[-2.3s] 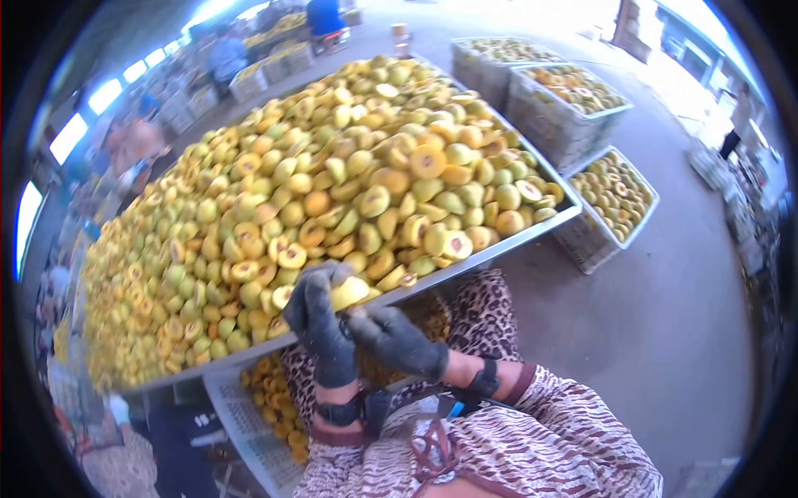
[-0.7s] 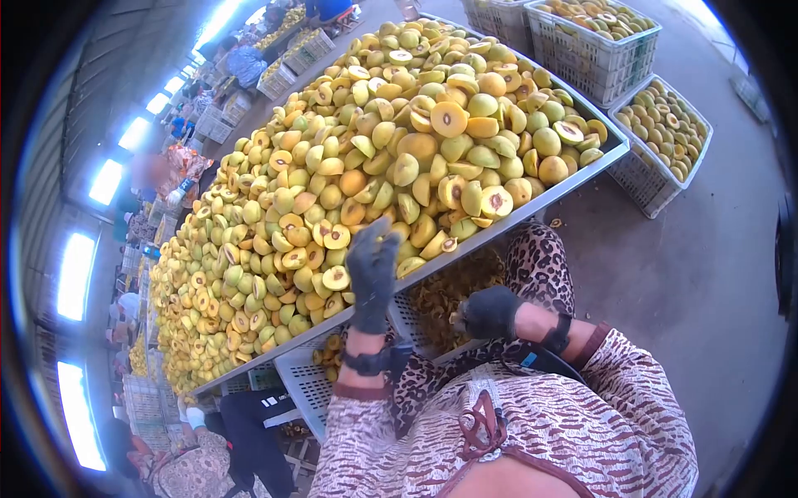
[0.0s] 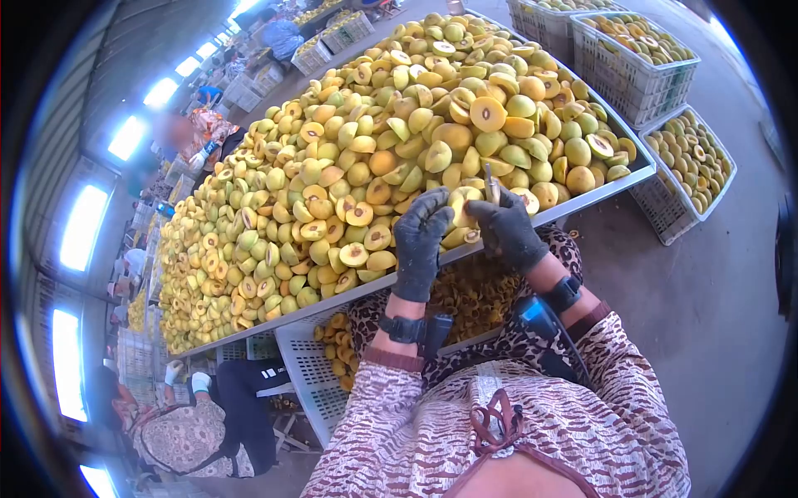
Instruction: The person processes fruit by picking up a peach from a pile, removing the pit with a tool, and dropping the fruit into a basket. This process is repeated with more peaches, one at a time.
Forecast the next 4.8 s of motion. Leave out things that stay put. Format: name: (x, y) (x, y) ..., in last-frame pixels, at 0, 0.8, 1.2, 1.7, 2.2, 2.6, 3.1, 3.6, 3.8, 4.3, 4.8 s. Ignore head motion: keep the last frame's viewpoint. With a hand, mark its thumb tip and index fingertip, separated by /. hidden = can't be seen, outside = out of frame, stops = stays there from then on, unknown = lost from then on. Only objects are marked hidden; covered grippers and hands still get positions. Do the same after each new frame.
pitting tool with wooden handle: (491, 188) (458, 248) (456, 268) (448, 291) (451, 317) (492, 321) (476, 288) (437, 272) (428, 276) (443, 286) (420, 344)
yellow peach half: (463, 205) (434, 236) (442, 247) (439, 267) hidden hidden hidden hidden hidden hidden hidden
yellow peach half: (525, 202) (525, 202) (525, 202) (525, 202) (525, 202) (502, 204) (463, 209) (415, 264) (401, 271) (428, 270) (352, 323)
left hand: (453, 214)/(450, 199) (405, 229)/(429, 213) (411, 227)/(442, 235) (407, 241)/(441, 253) (318, 272)/(315, 260) (534, 213)/(531, 177) (452, 214)/(453, 202) (385, 262)/(402, 249) (380, 266)/(395, 251) (395, 247)/(419, 257) (309, 294)/(337, 309)
right hand: (468, 204)/(474, 205) (451, 266)/(452, 257) (437, 279)/(437, 266) (430, 315)/(417, 295) (471, 319)/(470, 317) (506, 325)/(503, 321) (462, 301)/(461, 294) (428, 288)/(426, 284) (422, 292)/(421, 290) (423, 299)/(423, 292) (416, 358)/(415, 352)

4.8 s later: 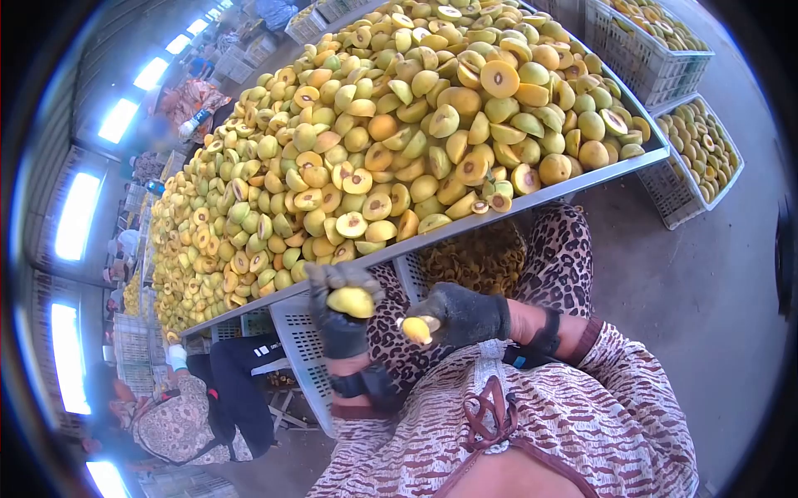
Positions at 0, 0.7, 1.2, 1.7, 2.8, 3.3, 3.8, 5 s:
pitting tool with wooden handle: (425, 324) (515, 251) (476, 207) (492, 216) (451, 247) (428, 254) (413, 263) hidden
yellow peach half: hidden (473, 162) (453, 255) (453, 237) (425, 234) (402, 244) (389, 258) (354, 324)
left hand: (304, 270)/(335, 287) (481, 171)/(467, 161) (438, 242)/(449, 228) (434, 238)/(444, 215) (386, 235)/(411, 214) (365, 241)/(393, 219) (344, 251)/(377, 236) (342, 322)/(330, 304)
right hand: (421, 339)/(419, 332) (499, 260)/(501, 266) (458, 228)/(457, 228) (476, 238)/(466, 233) (444, 270)/(440, 259) (422, 278)/(416, 270) (401, 279)/(397, 268) (391, 335)/(379, 326)

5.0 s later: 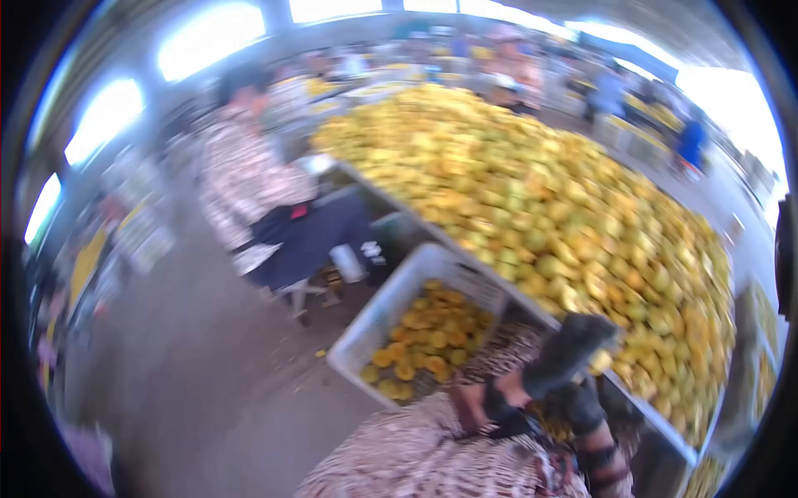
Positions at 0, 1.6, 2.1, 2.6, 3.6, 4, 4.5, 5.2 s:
pitting tool with wooden handle: hidden hidden (644, 381) (667, 402) (612, 376) (611, 376) (611, 375) (623, 369)
large orange-yellow peach half: (698, 336) (698, 336) (626, 349) (637, 392) (601, 362) (604, 360) (605, 359) (619, 354)
left hand: (596, 353)/(603, 338) (633, 334)/(646, 317) (625, 322)/(642, 328) (644, 391)/(661, 367) (600, 328)/(613, 345) (607, 326)/(618, 344) (607, 324)/(616, 338) (621, 327)/(630, 334)
right hand: (549, 384)/(546, 370) (580, 413)/(578, 416) (626, 382)/(624, 380) (649, 400)/(656, 383) (610, 382)/(611, 381) (606, 385)/(609, 382) (605, 385)/(612, 381) (621, 377)/(617, 384)

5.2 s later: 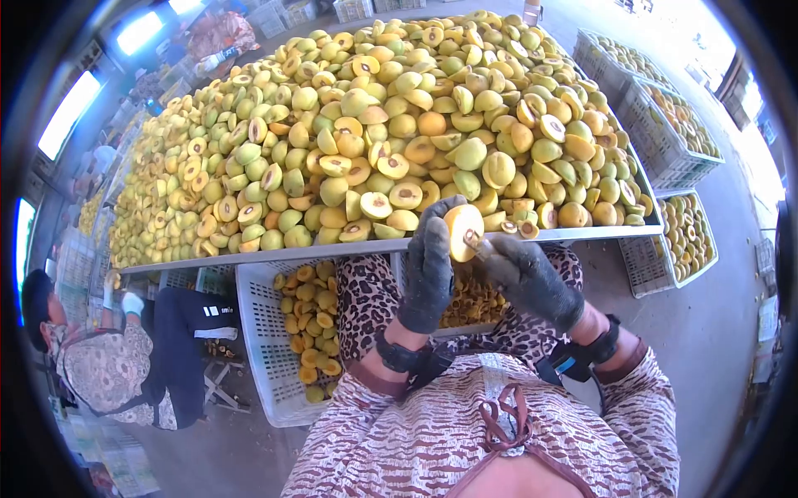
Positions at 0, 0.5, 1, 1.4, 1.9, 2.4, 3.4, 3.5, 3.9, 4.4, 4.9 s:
pitting tool with wooden handle: (480, 247) (494, 254) (497, 245) (484, 238) (490, 231) (481, 239) (463, 255) (465, 263) (472, 289) (513, 253) (515, 256)
large orange-yellow peach half: (463, 233) (480, 244) (486, 229) (486, 215) (496, 203) (472, 212) (340, 244) (315, 276) hidden hidden hidden
greenish peach half: (469, 153) (469, 153) (469, 153) (469, 153) (469, 153) (469, 153) (469, 153) (469, 153) (458, 160) (443, 171) (497, 229)
left hand: (428, 218)/(457, 201) (472, 216)/(490, 233) (468, 211)/(482, 217) (461, 186)/(486, 196) (494, 184)/(497, 187) (497, 200)/(489, 194) (304, 224)/(332, 221) (280, 241)/(300, 243) (473, 166)/(485, 146) (424, 160)/(453, 160) (475, 198)/(507, 213)
right hand: (484, 260)/(487, 265) (494, 272)/(502, 264) (497, 250)/(494, 268) (479, 246)/(477, 252) (480, 242)/(485, 241) (468, 252)/(470, 241) (467, 280)/(468, 270) (463, 290)/(464, 286) (469, 289)/(477, 295) (515, 261)/(510, 273) (516, 267)/(519, 272)

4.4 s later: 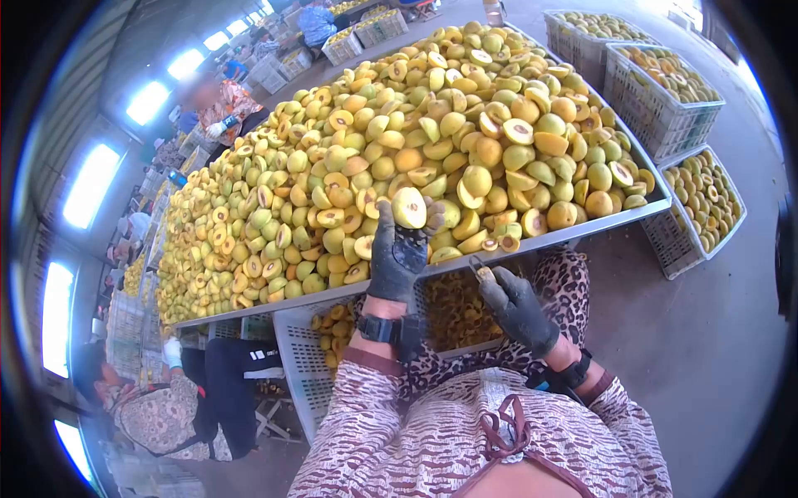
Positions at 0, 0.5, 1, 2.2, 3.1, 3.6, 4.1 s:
pitting tool with wooden handle: (483, 273) (485, 275) (470, 287) (447, 287) (433, 308) (462, 296) (490, 284)
greenish peach half: (409, 208) (461, 253) (456, 279) (439, 268) (380, 273) hidden hidden
left hand: (385, 204)/(416, 195) (425, 231)/(469, 235) (429, 251)/(452, 253) (404, 244)/(435, 250) (332, 264)/(369, 258) (389, 214)/(386, 207) (458, 175)/(456, 158)
right hand: (484, 280)/(485, 291) (485, 286)/(493, 290) (474, 296)/(487, 293) (442, 296)/(443, 297) (446, 326)/(448, 321) (482, 252)/(489, 242) (487, 299)/(494, 290)

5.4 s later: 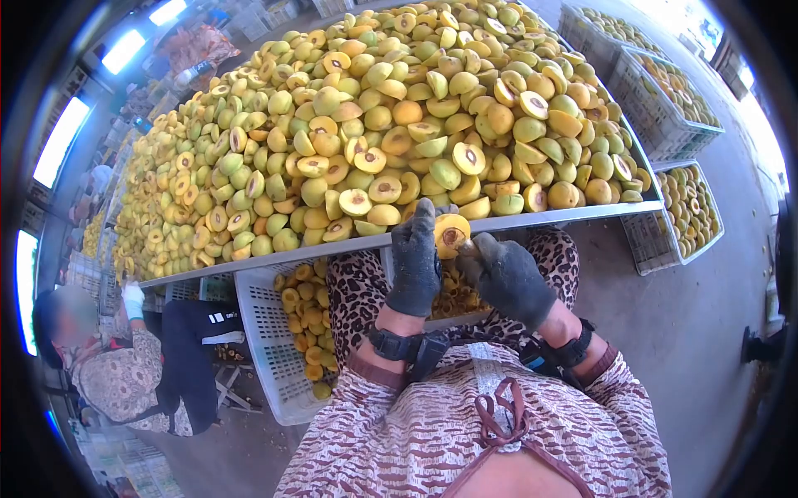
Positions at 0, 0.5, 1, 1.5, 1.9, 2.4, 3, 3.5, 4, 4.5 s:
pitting tool with wooden handle: (466, 249) (468, 251) (428, 294) (465, 286) (477, 264) (493, 234) (493, 242) (484, 262) (458, 305) (497, 289)
yellow peach half: (450, 235) (463, 231) (407, 261) hidden hidden hidden hidden hidden hidden hidden
yellow peach half: (469, 158) (469, 158) (469, 158) (469, 158) (497, 147) (491, 207) (490, 225) (497, 249) (298, 265) hidden
left hand: (420, 202)/(452, 212) (419, 210)/(457, 208) (348, 214)/(401, 238) (406, 173)/(398, 169) (486, 159)/(484, 134) (451, 188)/(479, 180) (459, 200)/(484, 195) (466, 188)/(492, 221) (278, 237)/(277, 229) (566, 135)/(567, 108)
right hand: (466, 258)/(474, 252) (468, 261)/(460, 267) (434, 308)/(430, 297) (462, 296)/(468, 297) (509, 288)/(507, 294) (489, 253)/(485, 249) (485, 259)/(484, 238) (478, 279)/(463, 269) (454, 317)/(458, 306) (490, 301)/(497, 296)

